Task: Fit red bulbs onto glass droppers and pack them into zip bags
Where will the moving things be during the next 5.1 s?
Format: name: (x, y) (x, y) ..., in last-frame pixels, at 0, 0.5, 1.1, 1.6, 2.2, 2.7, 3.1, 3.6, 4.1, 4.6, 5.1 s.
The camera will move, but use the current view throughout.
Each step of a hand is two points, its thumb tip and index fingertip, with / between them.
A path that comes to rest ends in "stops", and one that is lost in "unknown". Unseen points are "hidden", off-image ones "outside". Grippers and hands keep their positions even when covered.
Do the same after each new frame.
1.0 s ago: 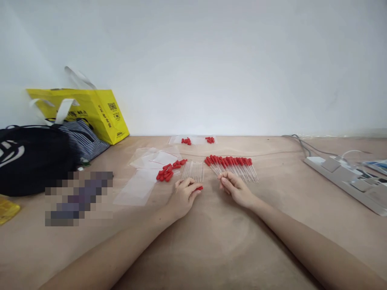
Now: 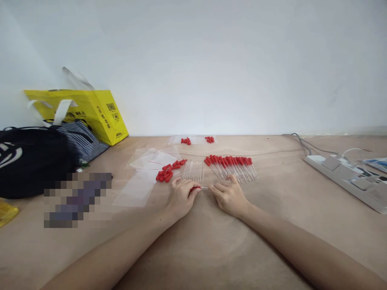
red rubber bulb: (197, 188) (197, 190) (197, 185) (197, 189) (196, 191) (197, 189) (196, 187) (205, 164) (205, 163) hidden hidden
glass dropper tube: (204, 188) (206, 189) (207, 185) (206, 189) (205, 190) (207, 188) (206, 188) (211, 171) hidden hidden hidden
pile of loose red bulbs: (169, 171) (169, 171) (169, 171) (169, 171) (169, 171) (169, 171) (169, 171) (169, 171) (169, 171) (175, 168) (186, 170)
clear zip bag: (135, 188) (135, 188) (135, 188) (135, 188) (135, 188) (135, 188) (135, 188) (135, 188) (135, 188) (135, 188) (143, 191)
left hand: (199, 188)/(200, 190) (201, 189)/(202, 191) (200, 187)/(202, 185) (201, 189)/(202, 191) (202, 190)/(202, 191) (200, 190)/(201, 190) (200, 188)/(200, 189) (178, 172)/(177, 166) (174, 173)/(173, 171) (177, 173)/(173, 166) (190, 181)/(191, 172)
right hand: (216, 189)/(210, 190) (217, 190)/(209, 190) (217, 188)/(211, 186) (218, 189)/(210, 189) (212, 189)/(206, 191) (214, 188)/(211, 191) (211, 189)/(208, 190) (215, 174)/(213, 171) (208, 170)/(208, 171) (205, 172)/(208, 175) (219, 183)/(220, 186)

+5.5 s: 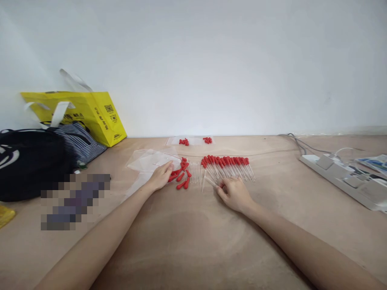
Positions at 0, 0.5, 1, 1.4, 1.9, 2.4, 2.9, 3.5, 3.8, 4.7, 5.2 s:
red rubber bulb: hidden (182, 156) (188, 153) (194, 193) (197, 192) stops
glass dropper tube: (212, 182) (212, 181) (212, 182) (213, 188) (211, 188) (206, 189) stops
clear zip bag: (138, 188) (138, 196) stops
left hand: (172, 165)/(174, 162) (186, 158)/(183, 160) (186, 157)/(186, 151) (191, 195)/(197, 194) (199, 194)/(201, 194) (197, 192)/(199, 191) (198, 190)/(199, 193) (200, 192)/(201, 195) (201, 192)/(206, 189) (199, 193)/(203, 195) (198, 192)/(198, 195)
right hand: (218, 187)/(221, 191) (219, 186)/(222, 190) (221, 185)/(223, 187) (222, 190)/(225, 189) (215, 188)/(218, 191) (213, 190)/(212, 193) (213, 193)/(209, 194) (213, 194)/(207, 195) (210, 193)/(206, 193) (216, 192)/(208, 195) (214, 189)/(211, 192)

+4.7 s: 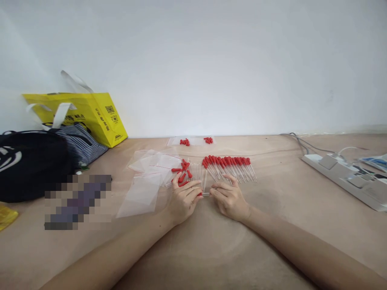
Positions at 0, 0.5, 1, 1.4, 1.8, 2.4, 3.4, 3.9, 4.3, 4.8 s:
red rubber bulb: (200, 194) (200, 193) (206, 164) (206, 163) hidden hidden hidden hidden hidden hidden
glass dropper tube: (206, 194) (207, 192) (212, 171) hidden hidden hidden hidden hidden hidden hidden
red rubber bulb: hidden hidden (189, 186) (189, 186) (191, 191) (196, 190) (195, 187) (198, 193) (196, 198) (196, 192)
glass dropper tube: hidden hidden hidden (204, 182) (204, 181) (214, 176) (204, 188) (206, 193) (204, 195) (206, 192)
left hand: (201, 193)/(204, 196) (200, 192)/(200, 195) (195, 190)/(190, 174) (194, 190)/(184, 189) (195, 192)/(187, 195) (196, 192)/(198, 190) (195, 186)/(197, 187) (200, 193)/(201, 196) (202, 196)/(202, 200) (199, 193)/(198, 193)
right hand: (217, 193)/(210, 196) (216, 190)/(213, 192) (214, 170)/(214, 169) (211, 168)/(213, 169) (206, 180)/(212, 183) (218, 181)/(220, 183) (215, 191)/(206, 189) (217, 192)/(211, 193) (214, 194)/(208, 197) (212, 192)/(210, 193)

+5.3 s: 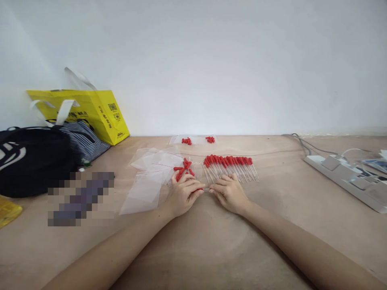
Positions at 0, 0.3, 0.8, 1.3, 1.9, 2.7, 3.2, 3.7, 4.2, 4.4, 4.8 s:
red rubber bulb: (198, 190) (216, 162) hidden hidden hidden hidden hidden hidden hidden hidden hidden
glass dropper tube: (207, 189) (224, 167) hidden hidden hidden hidden hidden hidden hidden hidden hidden
glass dropper tube: hidden hidden hidden hidden (209, 165) (208, 190) (208, 190) (208, 192) (208, 195) (208, 196) (208, 191)
left hand: (202, 190)/(204, 186) (193, 182)/(192, 174) (188, 181)/(188, 176) (192, 180)/(190, 176) (195, 175)/(195, 175) (200, 190)/(201, 192) (201, 190)/(202, 192) (202, 192)/(202, 194) (203, 196)/(204, 198) (204, 197)/(204, 198) (200, 193)/(199, 194)
right hand: (212, 189)/(211, 191) (226, 168)/(224, 168) (211, 170)/(210, 168) (206, 170)/(210, 171) (210, 166)/(213, 170) (218, 194)/(213, 194) (218, 192)/(212, 193) (220, 193)/(214, 196) (217, 196)/(211, 199) (215, 196)/(210, 199) (215, 191)/(212, 191)

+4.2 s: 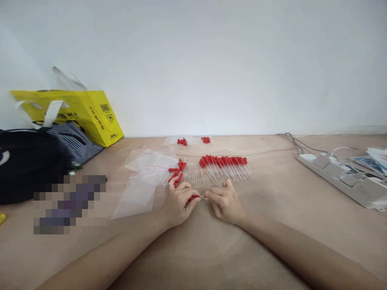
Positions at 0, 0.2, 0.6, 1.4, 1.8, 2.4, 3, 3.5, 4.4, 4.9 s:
red rubber bulb: (193, 198) (194, 198) (192, 194) (218, 162) (214, 158) stops
glass dropper tube: (203, 197) (203, 197) (203, 193) (222, 169) hidden hidden hidden hidden hidden hidden
red rubber bulb: hidden hidden hidden hidden hidden (180, 184) (189, 185) (193, 186) (191, 188) (193, 195)
glass dropper tube: hidden hidden hidden hidden hidden hidden (208, 186) (202, 186) (202, 189) (203, 194)
left hand: (198, 198)/(199, 200) (199, 199)/(199, 200) (195, 195)/(194, 196) (184, 182)/(182, 174) (183, 183)/(180, 180) (182, 185)/(178, 185) (187, 186)/(190, 186) (192, 188)/(194, 187) (194, 189)/(195, 190) (196, 194)/(198, 196)
right hand: (212, 198)/(206, 200) (210, 198)/(205, 201) (210, 193)/(207, 193) (223, 169)/(223, 167) (219, 166)/(218, 167) (200, 172)/(205, 173) (219, 188)/(212, 187) (213, 191)/(204, 187) (211, 193)/(203, 191) (214, 194)/(208, 197)

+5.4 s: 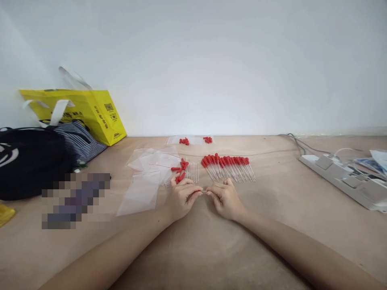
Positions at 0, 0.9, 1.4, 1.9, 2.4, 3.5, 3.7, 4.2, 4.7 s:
red rubber bulb: (197, 193) (195, 195) (192, 196) (225, 161) hidden hidden hidden hidden hidden
glass dropper tube: (204, 192) (205, 194) (204, 195) (229, 169) hidden hidden hidden hidden hidden
red rubber bulb: hidden hidden hidden hidden hidden (168, 177) (170, 177) (191, 182) (199, 187)
glass dropper tube: hidden hidden hidden hidden hidden hidden (196, 171) (209, 175) (208, 188)
left hand: (200, 191)/(203, 193) (201, 196)/(201, 199) (199, 197)/(199, 200) (183, 178)/(177, 164) (181, 179)/(179, 172) (175, 176)/(170, 180) (176, 176)/(173, 180) (187, 183)/(191, 181) (197, 189)/(201, 190)
right hand: (210, 192)/(206, 196) (210, 194)/(208, 197) (209, 195)/(207, 195) (227, 171)/(226, 168) (223, 168)/(222, 167) (198, 169)/(203, 172) (198, 169)/(201, 172) (215, 178)/(211, 178) (219, 193)/(209, 187)

